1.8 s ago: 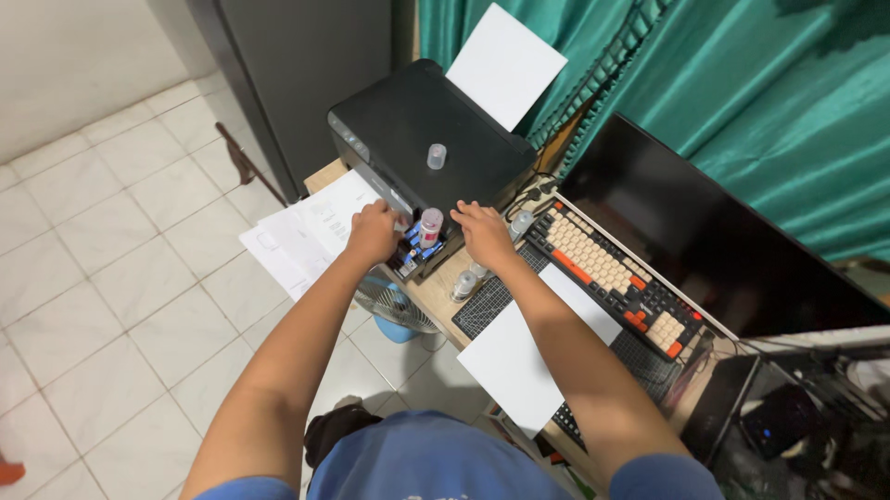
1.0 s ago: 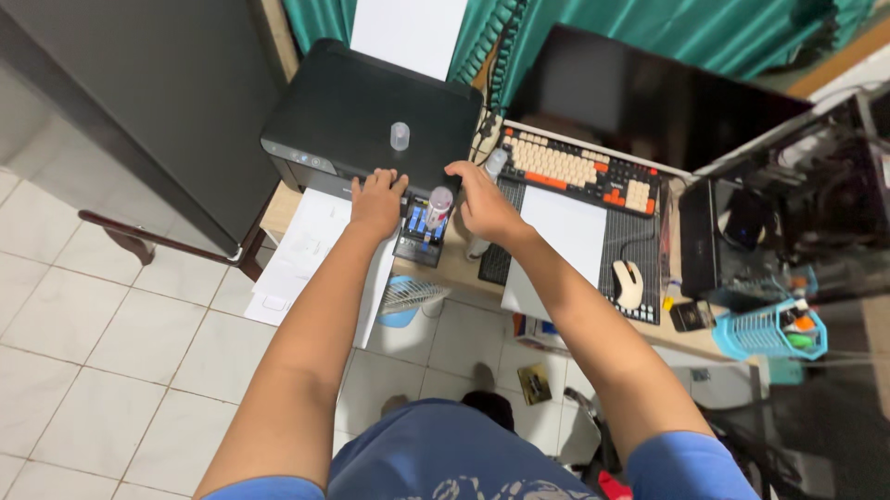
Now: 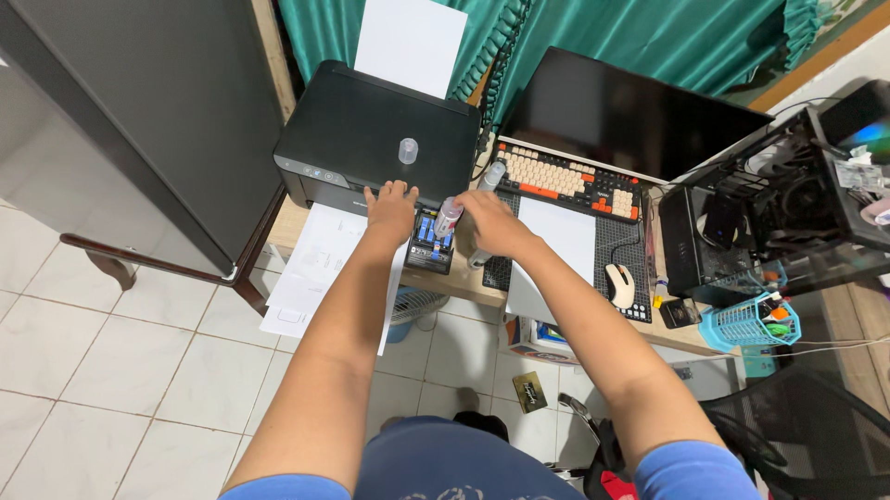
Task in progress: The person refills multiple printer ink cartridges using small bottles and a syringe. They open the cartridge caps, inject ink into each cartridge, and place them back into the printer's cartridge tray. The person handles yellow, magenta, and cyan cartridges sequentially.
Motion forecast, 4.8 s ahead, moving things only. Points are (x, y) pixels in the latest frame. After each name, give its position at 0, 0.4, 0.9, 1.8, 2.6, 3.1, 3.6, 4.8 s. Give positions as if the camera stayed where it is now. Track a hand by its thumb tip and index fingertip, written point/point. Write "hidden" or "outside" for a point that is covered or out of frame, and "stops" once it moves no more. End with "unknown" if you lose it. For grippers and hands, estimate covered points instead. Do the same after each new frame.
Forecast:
left hand: (409, 204)/(419, 182) (408, 207)/(418, 182) (409, 210)/(420, 183) (405, 209)/(419, 185) (398, 218)/(413, 190) (416, 224)/(421, 193) (448, 232)/(442, 210) (447, 234)/(443, 213)
right hand: (482, 232)/(458, 204) (478, 218)/(462, 188) (480, 225)/(461, 199) (480, 223)/(464, 197) (462, 244)/(456, 209) (481, 239)/(460, 214) stops

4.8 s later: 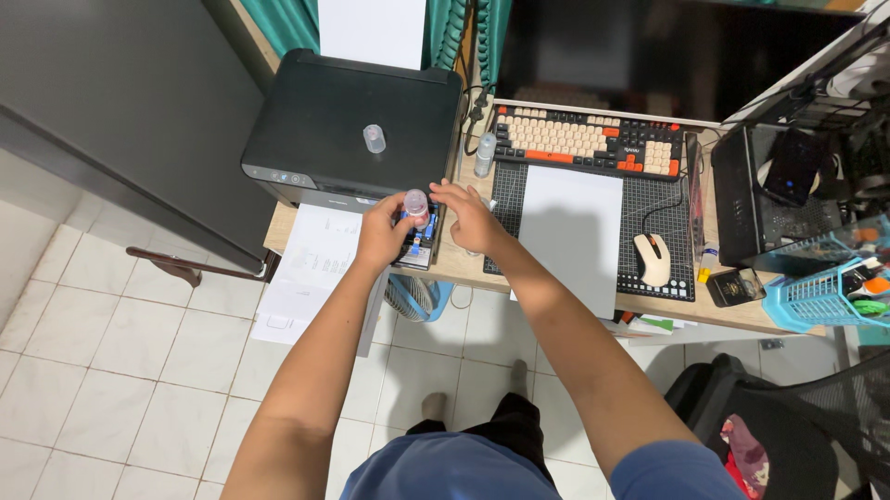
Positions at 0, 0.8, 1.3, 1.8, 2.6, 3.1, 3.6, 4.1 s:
magenta ink bottle: (416, 210) (402, 185) (375, 203) (395, 189) (374, 231) (372, 249) (383, 213) (414, 201)
clear bottle cap: (374, 137) (374, 137) (374, 137) (374, 137) (374, 137) (393, 150) (399, 173) (446, 169)
left hand: (419, 220)/(414, 197) (405, 191)/(398, 170) (359, 205)/(340, 181) (385, 206)/(367, 199) (399, 249)/(372, 230) (394, 271)/(368, 247) (386, 242)/(376, 207) (403, 205)/(421, 194)
right hand: (465, 223)/(432, 197) (467, 227)/(432, 200) (486, 204)/(463, 176) (519, 197)/(504, 185) (432, 162)/(414, 155) (402, 152)/(384, 140) (416, 180)/(399, 162) (459, 181)/(449, 165)

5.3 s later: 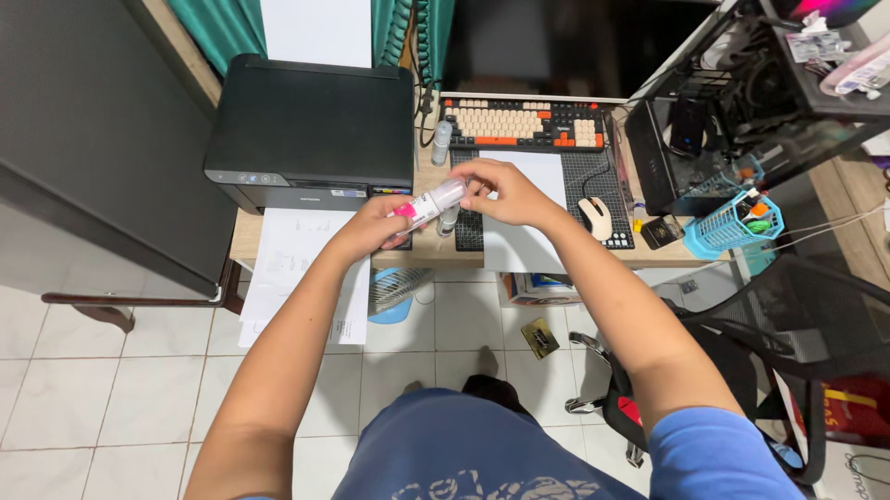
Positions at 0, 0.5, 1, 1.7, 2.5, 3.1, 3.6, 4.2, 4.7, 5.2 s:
magenta ink bottle: (424, 210) (426, 210) (429, 213) (425, 203) (431, 166) (464, 142) (463, 160) (468, 171) (468, 161) (467, 158)
clear bottle cap: (452, 189) (454, 190) (457, 191) (444, 184) (462, 143) hidden hidden hidden hidden hidden
left hand: (413, 223)/(423, 225) (412, 218)/(426, 225) (412, 217)/(425, 221) (433, 227)/(425, 219) (428, 202)/(404, 151) (391, 182)/(363, 162) (397, 210)/(370, 198) (409, 209)/(380, 200) (410, 222)/(395, 220) (416, 236)/(406, 233)
right hand: (464, 199)/(459, 183) (459, 181)/(458, 189) (462, 172)/(462, 195) (445, 167)/(440, 176) (466, 139)/(457, 132) (477, 128)/(465, 122) (472, 148)/(454, 147) (476, 163)/(462, 160) (486, 139)/(457, 141) (482, 139)/(461, 134)

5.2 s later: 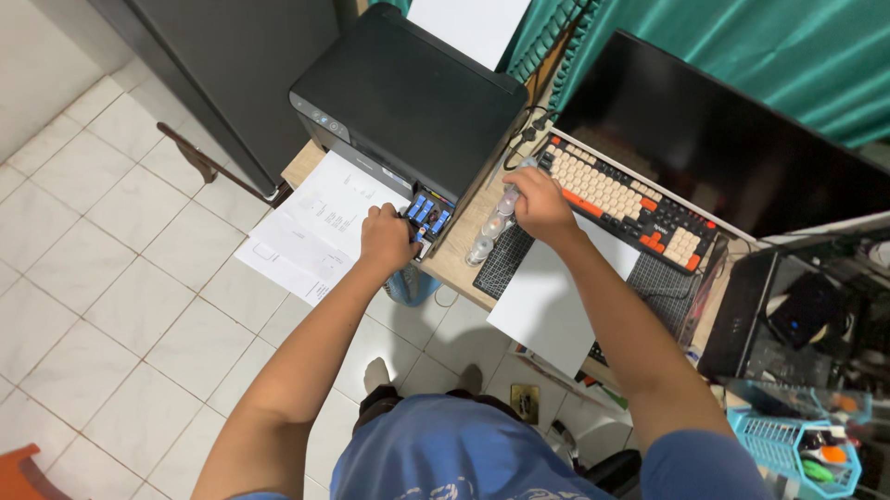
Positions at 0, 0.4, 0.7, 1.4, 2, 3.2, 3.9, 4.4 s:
small folded white paper strip: (507, 225) (507, 225) (506, 230) (491, 192) (443, 201) (440, 202) (438, 200) (434, 198)
left hand: (417, 247)/(411, 240) (417, 239)/(411, 227) (410, 236)/(405, 221) stops
right hand: (527, 197)/(508, 181) (527, 215)/(523, 207) (507, 228)/(507, 220) (494, 199)/(492, 192) (445, 208)/(446, 211) stops

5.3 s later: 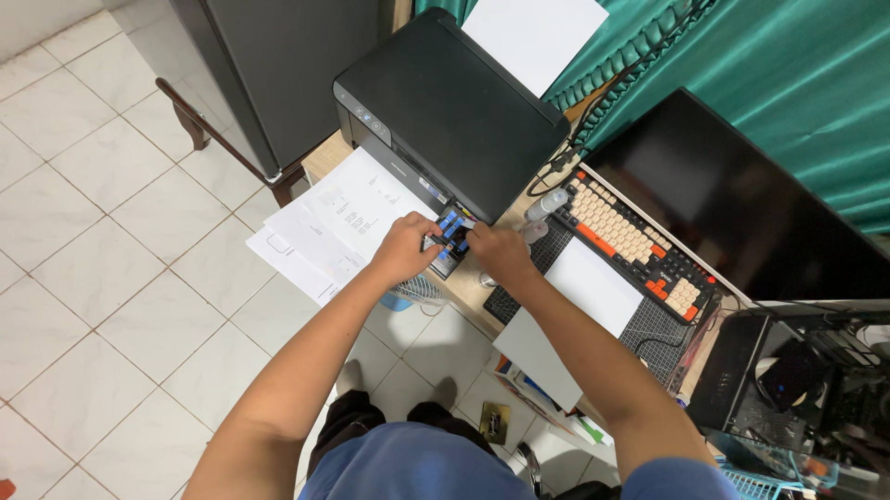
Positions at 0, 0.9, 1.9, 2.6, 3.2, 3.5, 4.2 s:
small folded white paper strip: (467, 224) (505, 219) (525, 236) (511, 284) stops
blue ink tank flip cap: (438, 259) (438, 259) (438, 259) (438, 259) (449, 257) (437, 247) (437, 238)
left hand: (438, 249)/(439, 235) (422, 227)/(422, 221) (427, 251)/(427, 239) (438, 275)/(432, 266) (429, 258)/(422, 251) (426, 245)/(427, 240) (401, 271)/(409, 242)
right hand: (479, 240)/(478, 244) (520, 229)/(523, 221) (546, 248)/(546, 241) (543, 272)/(546, 262) (456, 261)/(459, 254) (436, 253)/(437, 248) (450, 247)/(447, 228)

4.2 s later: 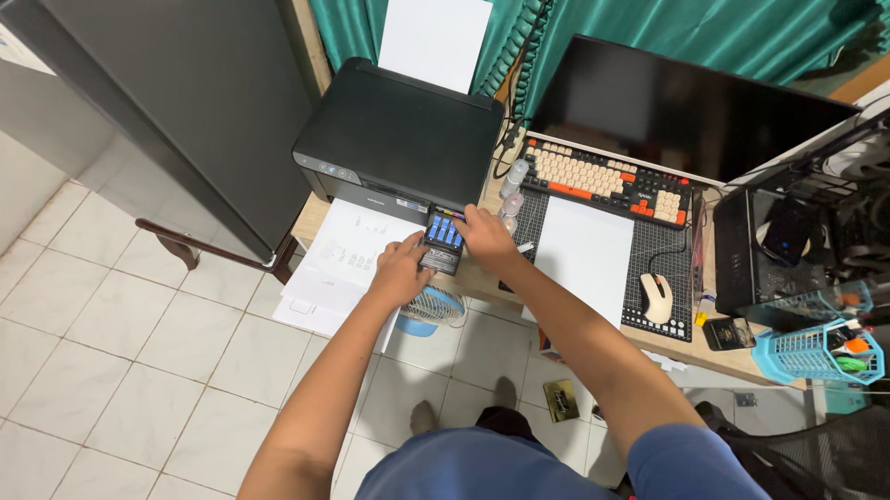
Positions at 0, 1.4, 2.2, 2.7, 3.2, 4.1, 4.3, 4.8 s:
cyan ink bottle: (513, 178) (513, 178) (513, 178) (513, 178) (510, 180) (488, 178) (476, 180) (433, 157)
left hand: (432, 274)/(428, 248) (477, 252)/(467, 223) (482, 265)/(469, 227) (472, 277)/(461, 246) (459, 264)/(438, 238) (502, 175)/(498, 157) (495, 177)/(505, 172) (449, 164)/(451, 154)
right hand: (464, 236)/(454, 222) (498, 196)/(477, 185) (497, 195)/(476, 185) (509, 197)/(482, 182) (542, 179)/(519, 164) (536, 133)/(532, 130) (511, 134)/(504, 129) (467, 197)/(460, 200)

